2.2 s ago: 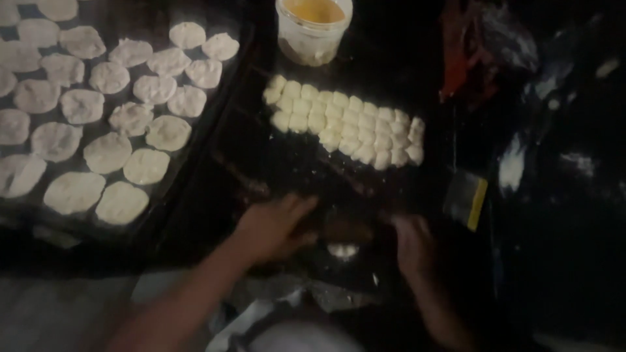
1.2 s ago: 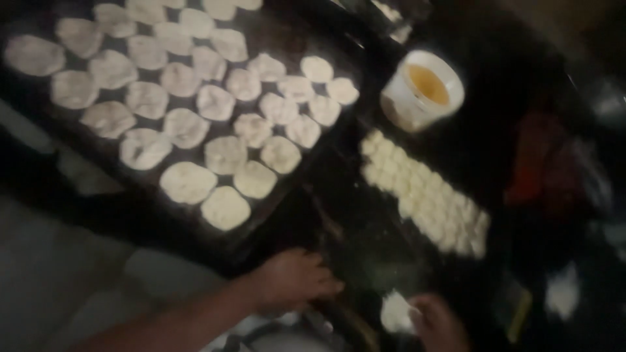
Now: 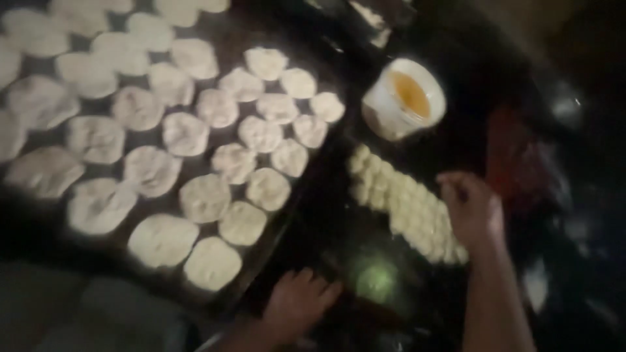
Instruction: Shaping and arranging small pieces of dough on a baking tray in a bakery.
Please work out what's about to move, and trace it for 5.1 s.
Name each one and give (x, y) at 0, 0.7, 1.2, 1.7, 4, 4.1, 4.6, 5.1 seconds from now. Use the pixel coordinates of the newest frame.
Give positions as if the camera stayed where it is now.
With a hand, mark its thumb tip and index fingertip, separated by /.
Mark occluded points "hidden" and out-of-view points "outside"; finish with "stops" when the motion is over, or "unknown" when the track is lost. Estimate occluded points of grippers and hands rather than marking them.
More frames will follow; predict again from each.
wooden rolling pin: hidden (363, 291) (363, 285) (391, 324) hidden hidden (352, 276) (354, 247)
small dough piece: hidden (446, 261) (393, 338) (284, 34) (284, 34) (284, 34) (284, 34) hidden
small dough piece: hidden hidden hidden hidden hidden hidden (425, 239) (407, 305)
left hand: (326, 305)/(339, 285) (336, 318)/(345, 272) (341, 304)/(337, 265) (367, 336)/(385, 289) unknown
right hand: (451, 188)/(449, 177) (472, 285)/(477, 265) outside/(401, 350) outside/(441, 346) (399, 220)/(384, 216) (415, 251)/(400, 245) (430, 253)/(432, 239) (383, 337)/(400, 303)

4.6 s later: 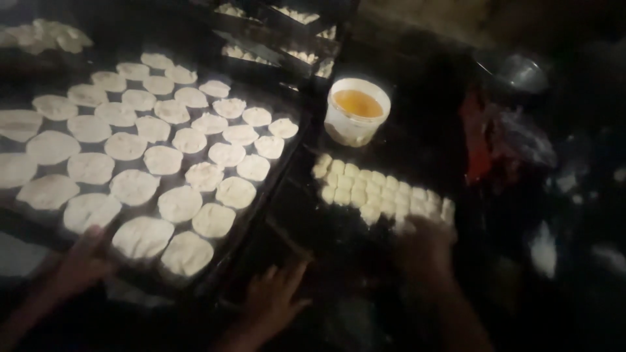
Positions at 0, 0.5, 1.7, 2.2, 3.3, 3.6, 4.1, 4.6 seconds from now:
wooden rolling pin: (328, 284) (317, 255) (346, 346) hidden hidden (344, 330) (348, 317) (335, 297)
small dough piece: (403, 225) (377, 300) (392, 301) (357, 298) (191, 285) stops
left hand: (308, 306)/(308, 261) (299, 282)/(285, 241) (316, 335)/(347, 311) (317, 335)/(340, 312) (333, 329)/(344, 307) (311, 325)/(330, 301) (309, 331)/(320, 280) (311, 309)/(308, 270)
right hand: (412, 238)/(411, 223) (361, 339)/(370, 299) (404, 308)/(409, 298) (432, 287)/(427, 276) (259, 301)/(235, 292) (403, 263)/(393, 252) (508, 305)/(513, 299) (427, 225)/(416, 217)

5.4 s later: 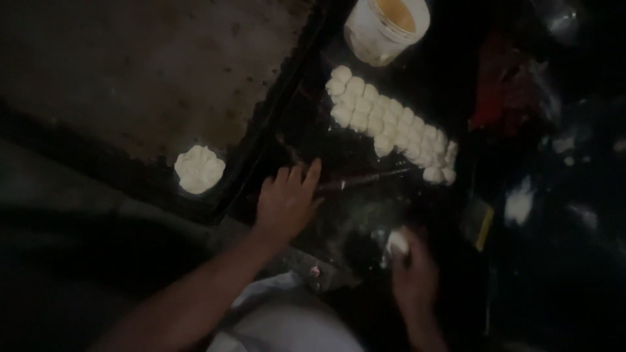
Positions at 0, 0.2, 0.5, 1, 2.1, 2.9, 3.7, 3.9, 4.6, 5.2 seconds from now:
wooden rolling pin: (333, 185) (331, 185) (336, 186) (369, 226) (341, 241) (342, 212) (339, 187) (336, 184) (367, 226) (354, 252)
small dough piece: (397, 243) (372, 235) (373, 239) (371, 245) (270, 162) (223, 130) stops
small dough piece: hidden hidden hidden hidden hidden hidden (432, 186) (376, 233) (371, 242) (374, 229)
left hand: (318, 202)/(317, 160) (318, 202)/(316, 159) (321, 201)/(317, 161) (356, 230)/(361, 189) (324, 220)/(343, 198) (325, 210)/(341, 190) (323, 205)/(324, 165) (324, 202)/(321, 160) (358, 233)/(364, 196) (321, 245)/(355, 225)
right hand: (388, 252)/(394, 234) (376, 244)/(386, 215) (358, 277)/(367, 240) (438, 230)/(437, 225) (307, 144)/(304, 132) (286, 126)/(270, 119) (431, 191)/(436, 168) (389, 242)/(393, 208) (441, 232)/(436, 228) (384, 221)/(387, 212)

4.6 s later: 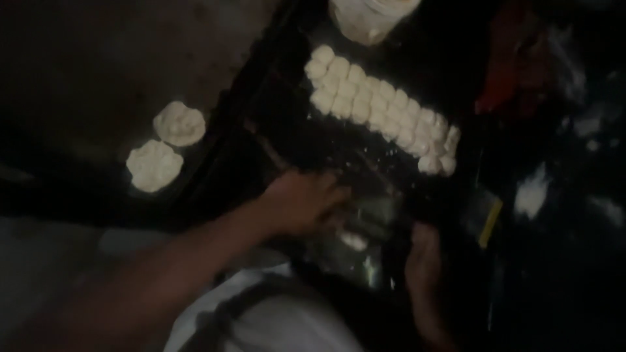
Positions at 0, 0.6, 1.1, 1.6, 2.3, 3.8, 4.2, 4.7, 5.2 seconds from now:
wooden rolling pin: (352, 221) (334, 248) (312, 238) (318, 207) (324, 213) (367, 207) (340, 241) (318, 223) (317, 211)
small dough piece: (352, 239) (358, 224) (372, 222) (206, 52) (218, 79) stops
small dough piece: hidden hidden hidden hidden hidden (356, 229) (357, 221) (320, 164) (244, 35)
left hand: (338, 228)/(347, 189) (298, 240)/(336, 220) (282, 240)/(313, 209) (295, 201)/(313, 182) (288, 206)/(308, 187) (359, 201)/(362, 160) (303, 242)/(337, 217) (293, 231)/(317, 197) (291, 214)/(312, 190)
right hand: (431, 230)/(426, 225) (371, 217)/(374, 207) (394, 208)/(393, 205) (236, 93)/(220, 75) (364, 64)/(371, 52) (435, 211)/(434, 204) (381, 221)/(387, 209) (352, 149)/(349, 147) (278, 26)/(275, 22)

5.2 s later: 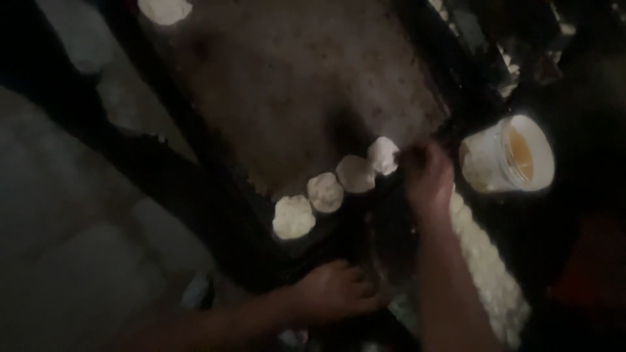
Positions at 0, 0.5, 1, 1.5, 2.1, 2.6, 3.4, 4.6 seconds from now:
wooden rolling pin: (381, 323) (385, 324) (388, 299) (390, 300) outside outside (389, 320) (375, 304)
small dough piece: hidden hidden (479, 323) outside outside (409, 351) (405, 128) (400, 139)
left hand: (355, 312)/(383, 299) (351, 312)/(379, 301) (355, 303)/(378, 271) (359, 304)/(380, 267) outside/(412, 312) (344, 347)/(370, 347) (348, 317)/(380, 293) (350, 316)/(371, 277)
right hand: (406, 153)/(404, 149) (460, 191)/(462, 180) (488, 321)/(502, 309) outside outside (409, 351)/(415, 348) (408, 154)/(410, 145) (470, 277)/(488, 259)

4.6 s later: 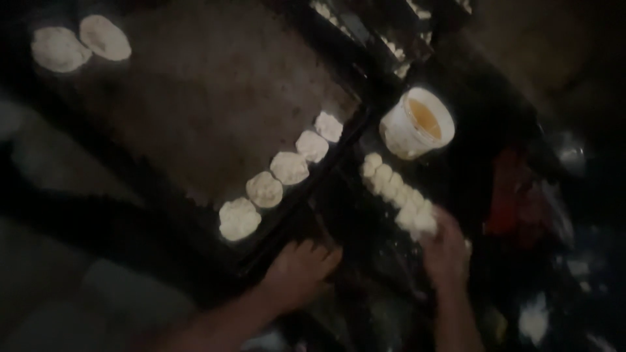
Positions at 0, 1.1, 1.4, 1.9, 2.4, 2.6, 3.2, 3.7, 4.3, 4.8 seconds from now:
wooden rolling pin: (347, 274) (387, 287) (371, 331) (349, 322) (354, 286) (351, 289) (355, 286) (354, 263) (357, 276) (364, 317)
small dough piece: (416, 221) (387, 310) (387, 310) (406, 312) (349, 102) (348, 106) (341, 116) stops
small dough piece: hidden hidden hidden hidden hidden hidden (375, 174) (420, 288) (367, 323) (363, 330)
left hand: (328, 292)/(338, 251) (391, 278)/(389, 245) (337, 328)/(370, 299) (322, 321)/(349, 292) (322, 289)/(342, 265) (323, 291)/(340, 267) (324, 282)/(340, 266) (330, 275)/(330, 241) (330, 286)/(338, 246) (349, 324)/(370, 277)
right hand: (424, 229)/(434, 210) (445, 312)/(442, 304) (420, 342)/(413, 329) (421, 300)/(418, 299) (361, 123)/(351, 110) (355, 112)/(354, 100) (373, 173)/(373, 171) (423, 291)/(439, 273) outside/(362, 324) (417, 344)/(415, 338)

